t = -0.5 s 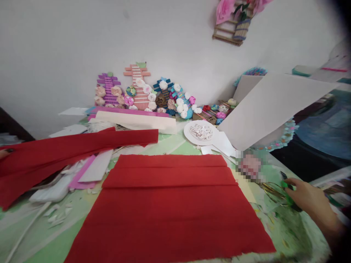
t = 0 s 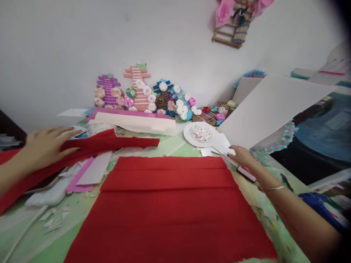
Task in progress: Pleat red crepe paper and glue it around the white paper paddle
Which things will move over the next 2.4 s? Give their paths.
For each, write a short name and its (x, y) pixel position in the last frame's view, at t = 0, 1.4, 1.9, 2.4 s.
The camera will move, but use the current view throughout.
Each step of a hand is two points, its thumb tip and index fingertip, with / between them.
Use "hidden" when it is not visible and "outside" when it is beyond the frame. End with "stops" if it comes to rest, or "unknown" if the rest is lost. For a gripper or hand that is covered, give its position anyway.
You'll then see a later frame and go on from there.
white paper paddle: (204, 136) (201, 147) (186, 166) (192, 169)
long red crepe paper strip: (77, 150) (56, 170) stops
right hand: (229, 154)/(227, 148) (223, 174)/(228, 168) (214, 204)/(218, 196) (220, 209)/(223, 201)

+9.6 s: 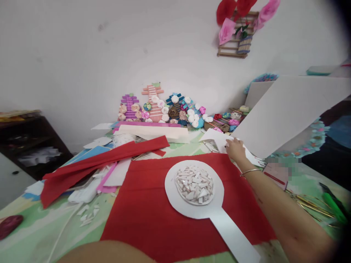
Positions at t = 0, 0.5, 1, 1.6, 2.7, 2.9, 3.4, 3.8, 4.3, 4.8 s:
red crepe paper sheet: (167, 210) (167, 210) (167, 210) (176, 206) (167, 204) (166, 199) (149, 197) (154, 207) (181, 197) (188, 201)
white paper paddle: (199, 196) (199, 196) (198, 195) (212, 195) (206, 209) (205, 210) (188, 208) (189, 202) (198, 217) (201, 261)
right hand: (227, 146)/(226, 141) (219, 173)/(222, 175) (218, 229)/(223, 221) (230, 247)/(230, 225) outside/(230, 254) outside/(230, 260) outside/(211, 252) outside/(207, 243) outside/(208, 246) outside/(213, 256)

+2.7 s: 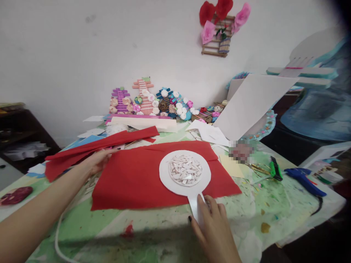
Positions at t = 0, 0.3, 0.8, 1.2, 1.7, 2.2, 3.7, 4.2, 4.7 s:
red crepe paper sheet: (156, 177) (155, 173) (141, 169) (145, 173) (168, 172) (175, 177) (176, 175) (172, 171) (168, 168)
white paper paddle: (186, 178) (186, 179) (173, 178) (174, 174) (180, 183) (181, 209) (189, 209) (173, 201) (157, 199)
left hand: (121, 152)/(123, 155) (123, 149)/(125, 142) (117, 134)/(122, 131) (157, 131)/(156, 125) (188, 146)/(179, 132) (193, 153)/(188, 139) (153, 158)/(153, 154) (152, 152)/(150, 148) (152, 148)/(154, 146)
right hand: (196, 214)/(198, 197) (194, 216)/(197, 199) (179, 212)/(185, 197) (179, 207)/(183, 192) (177, 209)/(183, 193) (181, 216)/(186, 198) (188, 153)/(194, 156) (187, 152)/(191, 158) (183, 156)/(188, 160)

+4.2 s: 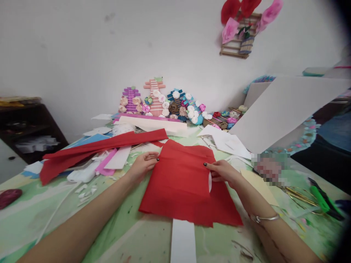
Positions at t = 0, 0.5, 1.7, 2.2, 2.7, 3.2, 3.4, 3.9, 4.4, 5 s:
white paper paddle: (184, 229) (164, 223) (169, 219) (169, 219) (177, 221) (176, 224) (176, 223) (178, 225) stops
left hand: (161, 160)/(158, 155) (162, 156)/(163, 153) (166, 163)/(166, 156) (167, 164)/(167, 157) (161, 153)/(164, 151) (158, 153)/(160, 149) (158, 153)/(159, 149) (167, 165)/(169, 155) unknown
right hand: (203, 163)/(207, 171) (198, 168)/(203, 174) (197, 168)/(203, 175) (198, 170)/(207, 174) (206, 168)/(209, 168) (210, 167)/(212, 166) (211, 168)/(212, 165) (213, 167)/(213, 164) (211, 167)/(210, 164) (212, 172)/(215, 171)

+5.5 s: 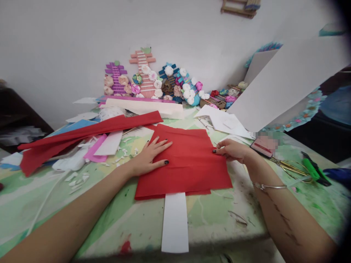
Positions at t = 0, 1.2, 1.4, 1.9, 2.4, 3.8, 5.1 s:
white paper paddle: (175, 205) (175, 205) (175, 205) (178, 207) (162, 194) (151, 193) (143, 224)
left hand: (169, 161)/(172, 143) (153, 147)/(152, 142) (151, 147)/(150, 144) (151, 148)/(150, 141) (151, 137)/(151, 134) (156, 153)/(156, 157) (177, 200)/(170, 197)
right hand: (211, 154)/(217, 152) (212, 148)/(214, 151) (208, 152)/(208, 155) (204, 150)/(201, 148) (209, 146)/(207, 146) (205, 150)/(205, 150) (215, 141)/(217, 138)

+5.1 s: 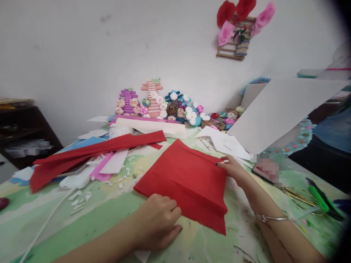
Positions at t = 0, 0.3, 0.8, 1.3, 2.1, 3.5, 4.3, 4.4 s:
red crepe paper sheet: (185, 183) (186, 182) (187, 183) (182, 182) (180, 178) (147, 144) (145, 151) (145, 150)
white paper paddle: (143, 255) (160, 213) (151, 210) (147, 209) (147, 205) (168, 184) (166, 177) (166, 178)
left hand: (178, 228)/(171, 224) (166, 219)/(150, 215) (148, 219)/(145, 206) (147, 216)/(143, 201) (146, 211)/(141, 200) unknown
right hand: (216, 163)/(218, 160) (218, 165)/(217, 158) (218, 160)/(217, 156) (211, 165)/(214, 157) (218, 163)/(214, 154) (203, 170)/(201, 164) (195, 180)/(191, 164) (195, 179)/(191, 164)

